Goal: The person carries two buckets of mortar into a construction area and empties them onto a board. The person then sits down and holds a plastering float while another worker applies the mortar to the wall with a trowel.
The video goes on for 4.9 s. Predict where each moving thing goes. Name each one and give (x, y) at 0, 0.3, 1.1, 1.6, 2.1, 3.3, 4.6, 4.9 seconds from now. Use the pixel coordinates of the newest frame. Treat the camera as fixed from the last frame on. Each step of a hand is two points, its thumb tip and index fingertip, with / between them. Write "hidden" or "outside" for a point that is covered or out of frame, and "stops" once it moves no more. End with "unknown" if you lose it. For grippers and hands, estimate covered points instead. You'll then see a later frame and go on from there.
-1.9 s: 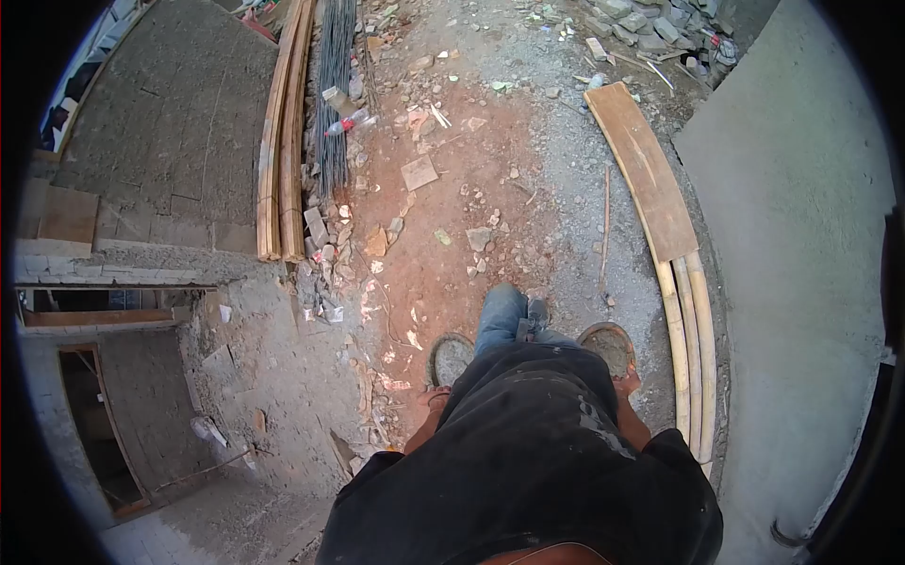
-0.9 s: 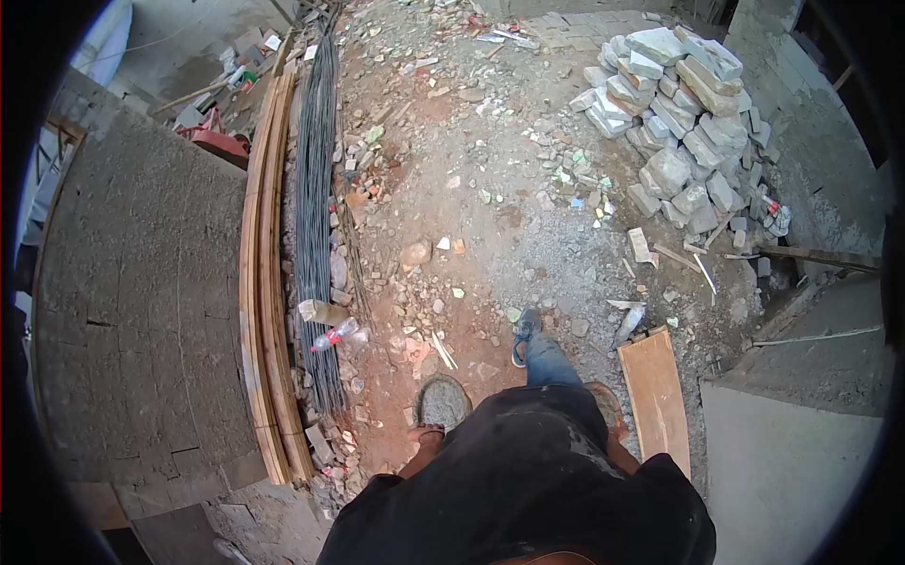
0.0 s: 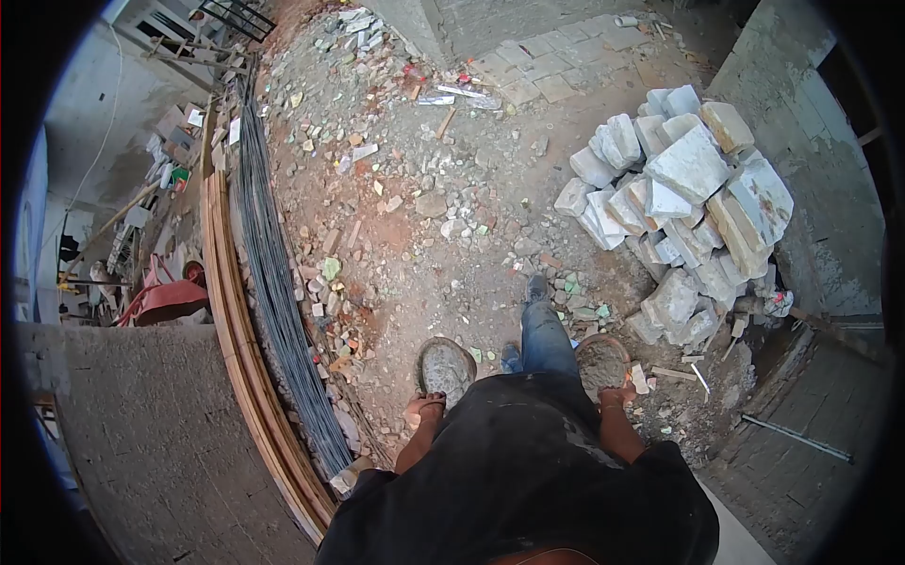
orange bucket: (601, 364) (593, 264) (583, 84) (618, 50) (658, 21) (728, 35) (813, 112) (835, 135)
mortar-stained white bucket with orange rim: (445, 370) (434, 276) (456, 94) (518, 21) (583, 1) (703, 14) (805, 97) (811, 114)
left hand: (444, 394)/(440, 392) (431, 284)/(425, 285) (438, 77)/(440, 78) outside outside (703, 0)/(703, 1) (810, 86)/(810, 88) (817, 104)/(817, 106)
right hand: (630, 376)/(621, 378) (615, 269)/(606, 271) (603, 89)/(594, 95) (630, 55)/(624, 56) (668, 24)/(662, 25) (730, 36)/(729, 37) (815, 112)/(814, 114) (840, 142)/(837, 142)

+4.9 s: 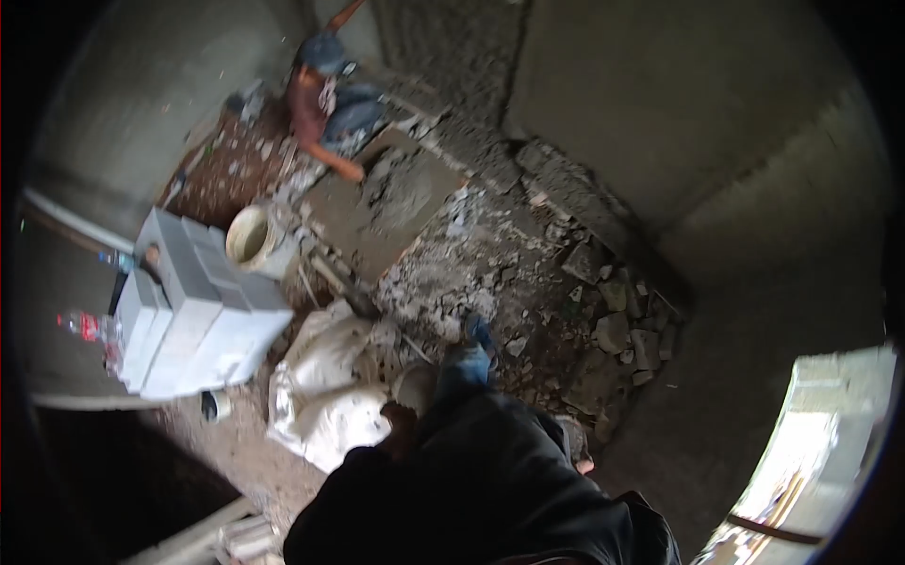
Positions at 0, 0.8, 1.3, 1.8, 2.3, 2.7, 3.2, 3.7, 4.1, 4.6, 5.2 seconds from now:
orange bucket: (571, 438) (533, 258) (407, 216) (364, 240) (360, 196) (327, 197) (355, 293) (449, 420) (484, 423) stops
mortar-stained white bucket with orange rim: (416, 388) (393, 300) (389, 293) (387, 293) (387, 293) (387, 293) (387, 293) (387, 293) (378, 316) (363, 277) (363, 167)
left hand: (389, 389)/(393, 386) (385, 296)/(383, 303) (369, 294)/(370, 297) (325, 245)/(331, 238) (316, 199)/(324, 201) (281, 207)/(286, 211) (312, 325)/(317, 323) (431, 418)/(430, 412) (395, 378)/(398, 368) (320, 297)/(329, 290) (312, 162)/(316, 174)
right hand: (582, 417)/(574, 418) (517, 243)/(520, 241) (398, 204)/(406, 208) (328, 161)/(344, 156) (373, 169)/(380, 166) (342, 165)/(352, 161) (334, 324)/(333, 327) (372, 310)/(382, 307) (340, 292)/(351, 282) (348, 214)/(361, 210) (364, 138)/(375, 142)

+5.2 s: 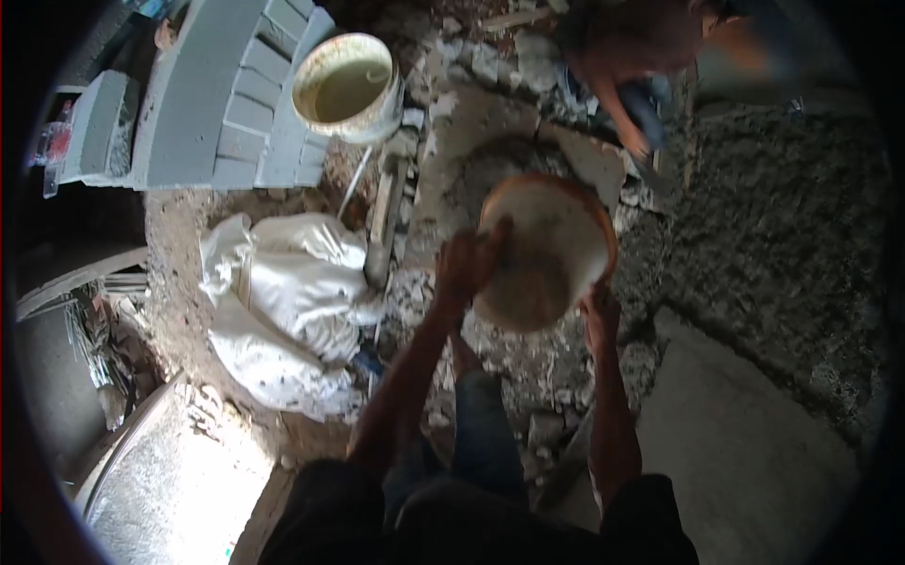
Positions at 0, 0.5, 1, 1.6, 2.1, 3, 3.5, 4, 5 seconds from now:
mortar-stained white bucket with orange rim: (543, 254) (537, 260) (350, 332) (449, 226) (365, 336) (525, 420) (487, 480) (468, 506) (468, 506)
left hand: (498, 234)/(484, 229) (471, 246)/(472, 258) (293, 349)/(315, 333) (313, 461)/(329, 457) (339, 462)/(357, 464) (314, 446)/(318, 441) (290, 418)/(289, 407) (310, 465)/(312, 457) (319, 473)/(319, 459)
right hand: (592, 283)/(590, 294) (586, 268)/(591, 279) (403, 357)/(414, 333) (478, 208)/(480, 224) (376, 248)/(387, 246) (493, 428)/(504, 414) (418, 512)/(433, 504) (429, 540)/(431, 532) (404, 516)/(406, 511)

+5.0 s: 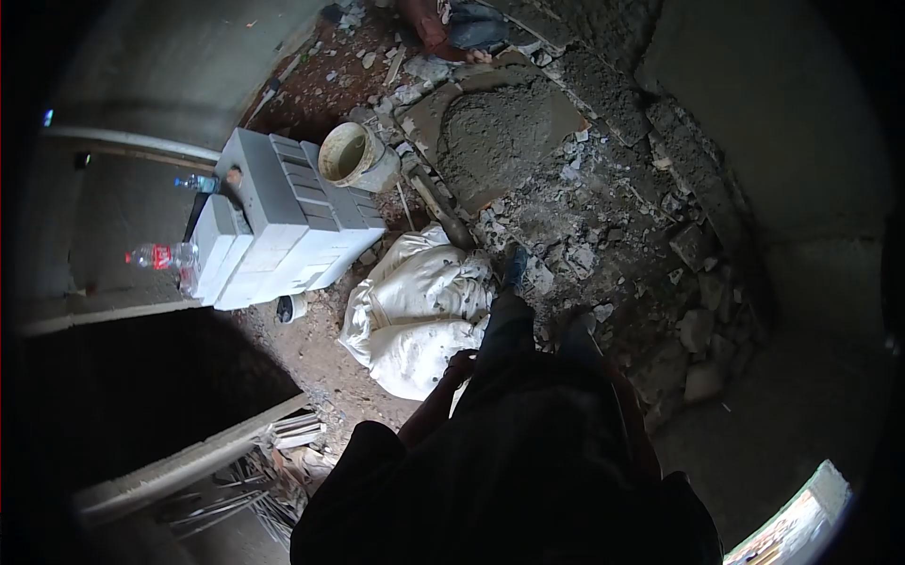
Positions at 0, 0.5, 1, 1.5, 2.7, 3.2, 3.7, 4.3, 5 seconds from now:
left hand: (483, 356)/(479, 348) (449, 265)/(451, 260) (410, 276)/(411, 270) (553, 288)/(557, 282) (536, 303)/(548, 294) (539, 305)/(551, 297) (547, 314)/(563, 308) (564, 296)/(578, 287) (555, 293)/(565, 282)
right hand: (594, 355)/(601, 360) (557, 378)/(560, 393) (680, 364)/(681, 361) (600, 344)/(602, 345) (548, 368)/(565, 364) (553, 349)/(569, 346) (551, 332)/(567, 330) (538, 326)/(554, 320) (538, 332)/(554, 329)

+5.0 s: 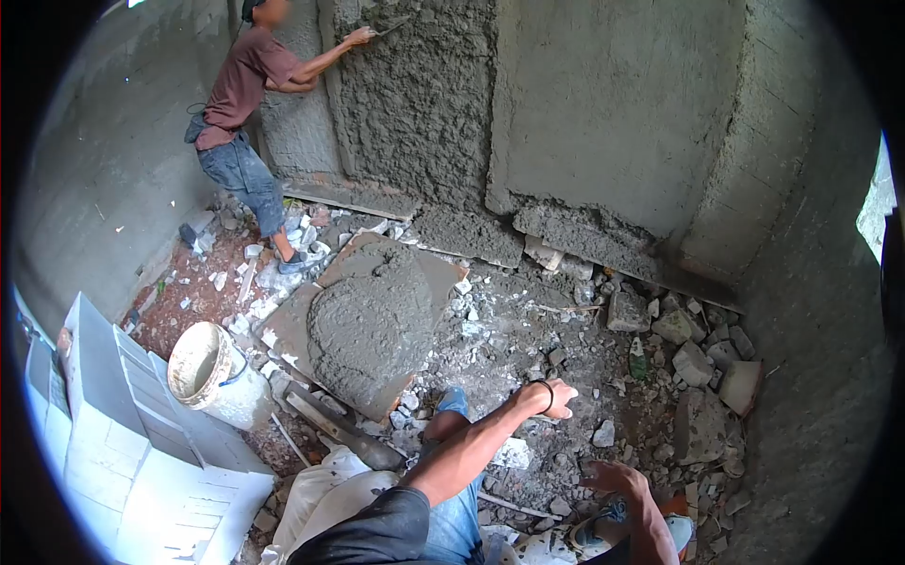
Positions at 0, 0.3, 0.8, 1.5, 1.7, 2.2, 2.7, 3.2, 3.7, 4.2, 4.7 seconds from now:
left hand: (567, 412)/(568, 394) (565, 412)/(563, 396) (566, 423)/(568, 403) (562, 417)/(566, 400) (561, 419)/(566, 401) (560, 419)/(562, 404) (565, 427)/(561, 414) (579, 431)/(582, 414) (570, 428)/(570, 412) stops
right hand: (580, 482)/(591, 467) (604, 495)/(606, 481) (630, 509)/(617, 487) (599, 486)/(606, 471) (593, 487)/(603, 474) (607, 495)/(599, 477) (593, 484)/(603, 470) (590, 485)/(598, 470) (590, 484)/(597, 465) (593, 481)/(603, 470) (592, 480)/(599, 459)

